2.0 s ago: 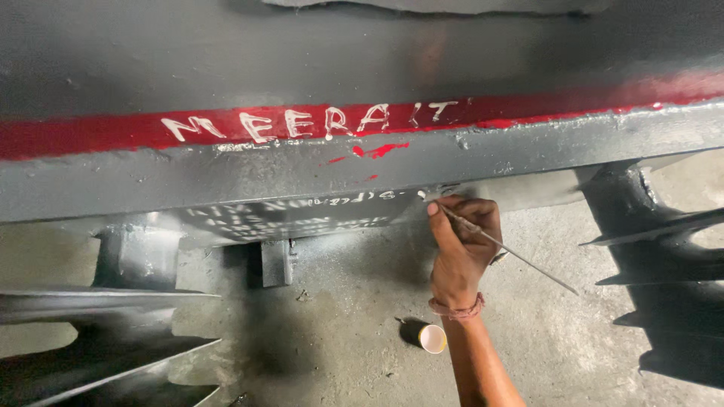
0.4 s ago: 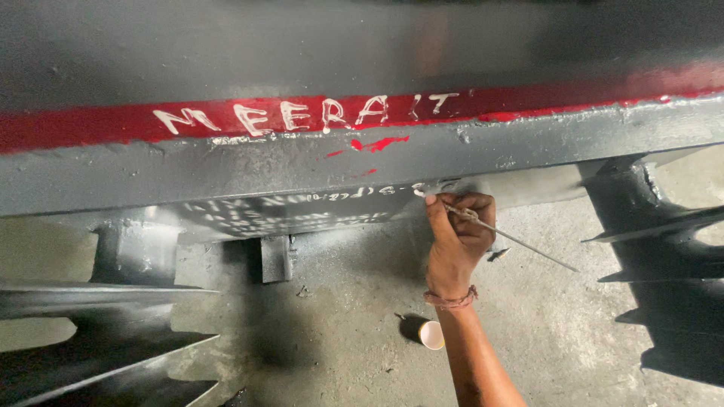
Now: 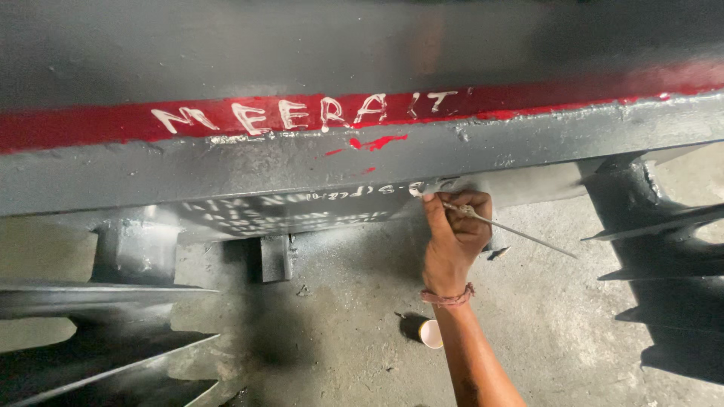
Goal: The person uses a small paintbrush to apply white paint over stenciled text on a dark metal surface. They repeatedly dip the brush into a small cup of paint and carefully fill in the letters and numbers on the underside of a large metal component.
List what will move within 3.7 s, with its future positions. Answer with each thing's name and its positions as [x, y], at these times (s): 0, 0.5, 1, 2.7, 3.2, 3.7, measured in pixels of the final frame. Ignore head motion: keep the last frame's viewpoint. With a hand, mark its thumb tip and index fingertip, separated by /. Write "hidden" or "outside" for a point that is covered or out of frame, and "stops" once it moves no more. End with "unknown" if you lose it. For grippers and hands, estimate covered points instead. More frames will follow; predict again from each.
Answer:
thin paintbrush: [494, 225] [512, 227] [487, 340] [506, 236] [505, 256] [469, 339]
right hand: [430, 197]/[450, 200] [441, 195]/[464, 198] [441, 320]/[445, 318] [447, 198]/[452, 207] [448, 226]/[455, 227] [432, 326]/[436, 320]

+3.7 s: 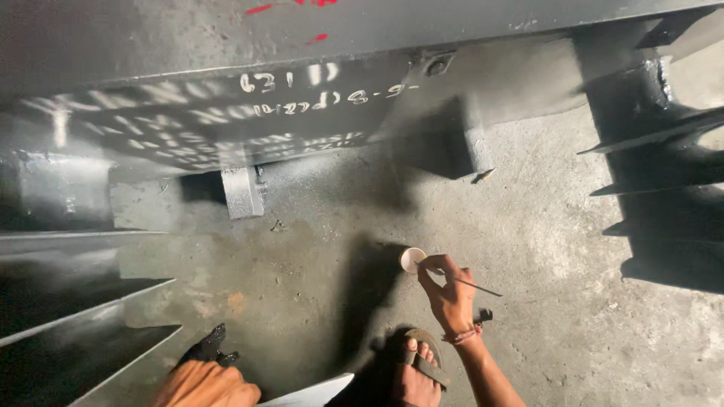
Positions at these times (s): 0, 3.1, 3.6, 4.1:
thin paintbrush: [459, 279] [523, 166] [522, 163] [512, 164]
right hand: [421, 269]/[425, 263] [457, 121]/[471, 128] [453, 118]/[460, 127] [446, 122]/[461, 129]

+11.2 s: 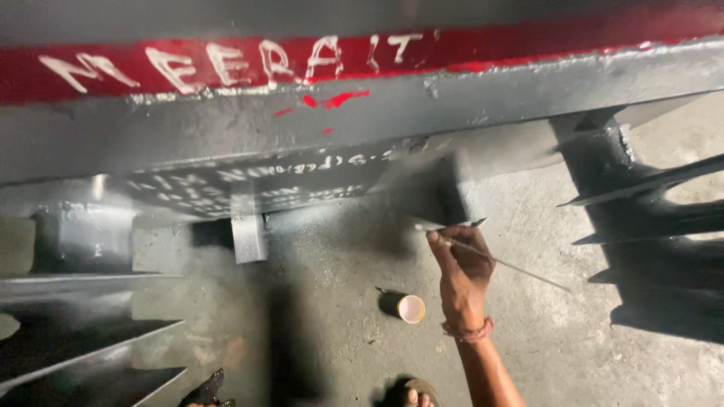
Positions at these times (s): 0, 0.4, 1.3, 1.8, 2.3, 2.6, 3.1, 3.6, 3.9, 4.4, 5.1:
thin paintbrush: [493, 259] [457, 313] [460, 321] [347, 268] [327, 246] [324, 237] [323, 232] [319, 232] [323, 227] [321, 225] [335, 225]
left hand: outside outside outside outside [262, 405]/outside [274, 395]/outside [275, 396]/outside [272, 397]/outside [271, 398]/outside [269, 400]/outside [264, 401]/outside
right hand: [435, 240]/[440, 236] [419, 308]/[422, 302] [415, 305]/[416, 301] [288, 237]/[297, 235] [268, 211]/[277, 209] [269, 201]/[277, 201] [268, 198]/[275, 197] [265, 198]/[270, 197] [266, 194]/[273, 192] [268, 198]/[278, 198] [280, 195]/[294, 196]

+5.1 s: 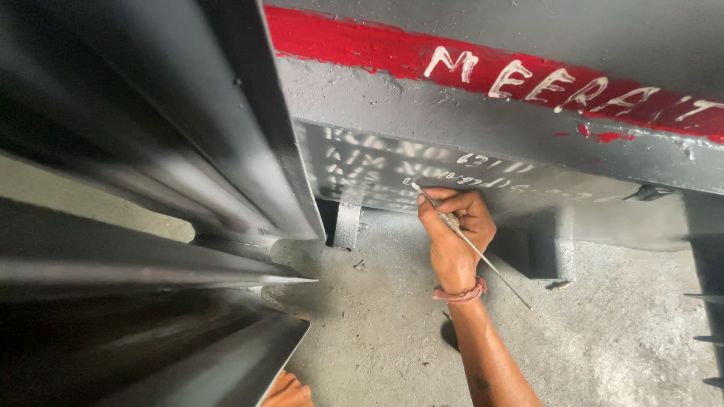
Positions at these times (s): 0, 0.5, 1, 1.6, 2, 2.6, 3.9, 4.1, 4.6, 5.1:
thin paintbrush: [471, 244] [477, 245] [478, 262] [515, 373] [507, 363] [512, 361] [472, 262] [474, 261] [468, 261] [468, 258]
left hand: [317, 386]/[305, 392] [317, 387]/[306, 393] [314, 396]/[303, 401] outside outside outside [309, 399]/outside [310, 398]/outside [311, 395]/outside [314, 393]/[294, 406]
right hand: [424, 202]/[440, 208] [430, 198]/[445, 205] [428, 214]/[439, 218] [481, 344]/[482, 340] [467, 342]/[467, 337] [470, 327]/[469, 323] [431, 207]/[440, 206] [432, 206]/[441, 206] [428, 208]/[434, 208] [426, 206]/[433, 207]

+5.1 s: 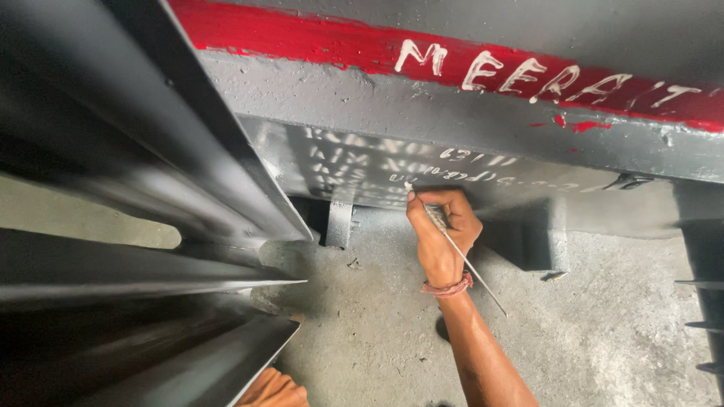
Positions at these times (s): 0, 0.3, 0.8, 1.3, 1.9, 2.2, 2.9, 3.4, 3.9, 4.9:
thin paintbrush: [456, 249] [460, 247] [470, 254] [470, 250] [460, 250] [465, 251] [471, 249] [464, 250] [479, 249] [464, 246]
right hand: [413, 198]/[420, 199] [418, 198]/[424, 199] [427, 205]/[435, 201] [427, 201]/[434, 199] [418, 203]/[424, 200] [421, 202]/[428, 199] [428, 198]/[437, 196] [418, 200]/[425, 198] [433, 196]/[443, 195] [416, 198]/[424, 197]

